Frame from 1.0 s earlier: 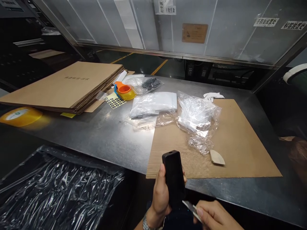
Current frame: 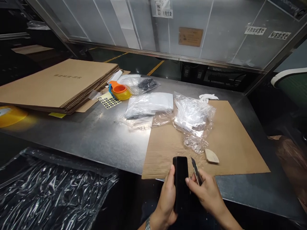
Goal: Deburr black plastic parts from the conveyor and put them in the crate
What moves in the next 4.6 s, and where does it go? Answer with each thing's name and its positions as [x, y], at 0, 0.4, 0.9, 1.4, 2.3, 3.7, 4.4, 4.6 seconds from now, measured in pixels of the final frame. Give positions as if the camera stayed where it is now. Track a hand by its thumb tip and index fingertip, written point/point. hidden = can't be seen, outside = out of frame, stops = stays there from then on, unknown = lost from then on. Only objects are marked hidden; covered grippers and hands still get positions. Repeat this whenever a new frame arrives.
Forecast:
black plastic part: [181, 184] [181, 191] [181, 190] [185, 189] [189, 201] [189, 189] [185, 190] [185, 191]
white utility knife: [197, 175] [207, 164] [204, 187] [190, 199] [205, 167] [206, 190] [203, 188] [199, 192]
left hand: [176, 165]/[188, 172] [177, 168]/[192, 179] [178, 168]/[192, 182] [182, 171]/[191, 187] [183, 176]/[201, 201] [181, 176]/[183, 166] [184, 180]/[179, 166] [184, 183]/[179, 167]
right hand: [187, 178]/[193, 184] [197, 158]/[199, 164] [191, 191]/[196, 196] [177, 210]/[190, 206] [196, 166]/[204, 176] [207, 190]/[196, 184] [202, 188]/[194, 178] [198, 193]/[193, 179]

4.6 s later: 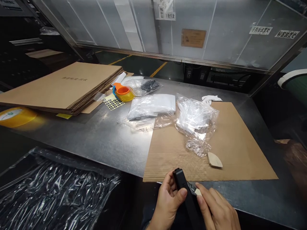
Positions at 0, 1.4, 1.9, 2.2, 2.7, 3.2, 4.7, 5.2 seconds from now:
white utility knife: [202, 199] [202, 200] [203, 195] [202, 196] [204, 189] [209, 190] [229, 149] [228, 153]
left hand: [186, 189]/[180, 171] [185, 189]/[181, 171] [186, 190]/[184, 173] [186, 192]/[183, 173] [188, 195]/[185, 174] [188, 192]/[189, 176] unknown
right hand: [200, 200]/[195, 185] [200, 201]/[195, 186] [202, 197]/[196, 182] [201, 196]/[196, 181] [201, 191]/[197, 179] [198, 188]/[193, 183] [228, 147]/[227, 147] [198, 135]/[197, 134]

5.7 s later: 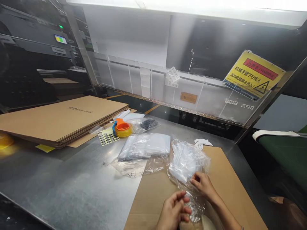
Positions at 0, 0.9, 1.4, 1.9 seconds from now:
small clear plastic bag: [191, 180] [177, 191] [154, 191] [168, 217]
left hand: [186, 197]/[183, 195] [166, 184]/[171, 185] [142, 195]/[143, 198] [160, 224]/[163, 226]
right hand: [189, 178]/[193, 183] [186, 192]/[184, 195] outside outside

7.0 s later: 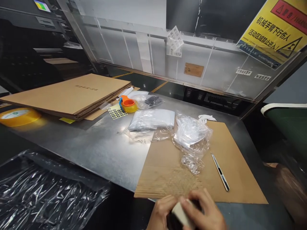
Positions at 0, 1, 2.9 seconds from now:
black plastic part: [176, 220] [174, 212] [166, 203]
left hand: [187, 216]/[188, 215] [166, 181]/[183, 182] [163, 180]/[169, 183]

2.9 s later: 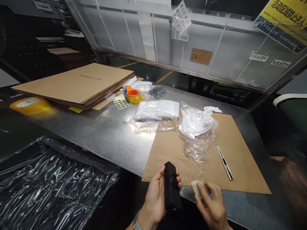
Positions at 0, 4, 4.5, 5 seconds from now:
black plastic part: [172, 188] [160, 178] [162, 181] [163, 182]
white utility knife: [224, 162] hidden [194, 205] [195, 206]
beige wedge-shaped sponge: [197, 189] [210, 170] stops
left hand: [170, 167]/[175, 170] [145, 163]/[158, 159] [149, 163]/[160, 157] [149, 165]/[161, 158]

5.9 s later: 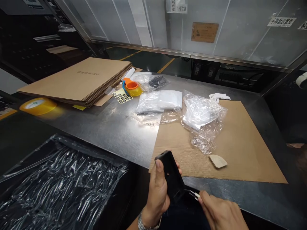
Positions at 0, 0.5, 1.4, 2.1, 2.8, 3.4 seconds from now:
black plastic part: [170, 177] [174, 174] [191, 194] [198, 206] stops
white utility knife: [202, 201] [209, 203] [248, 171] stops
left hand: [158, 159]/[170, 152] [161, 154]/[173, 149] [191, 168]/[201, 168] [193, 177]/[212, 215] [193, 177]/[210, 198] [192, 177]/[210, 212]
right hand: [202, 200]/[203, 206] [206, 197]/[197, 209] [180, 221]/[189, 167] [208, 166]/[204, 174] [202, 185]/[198, 176] [209, 173]/[205, 180]

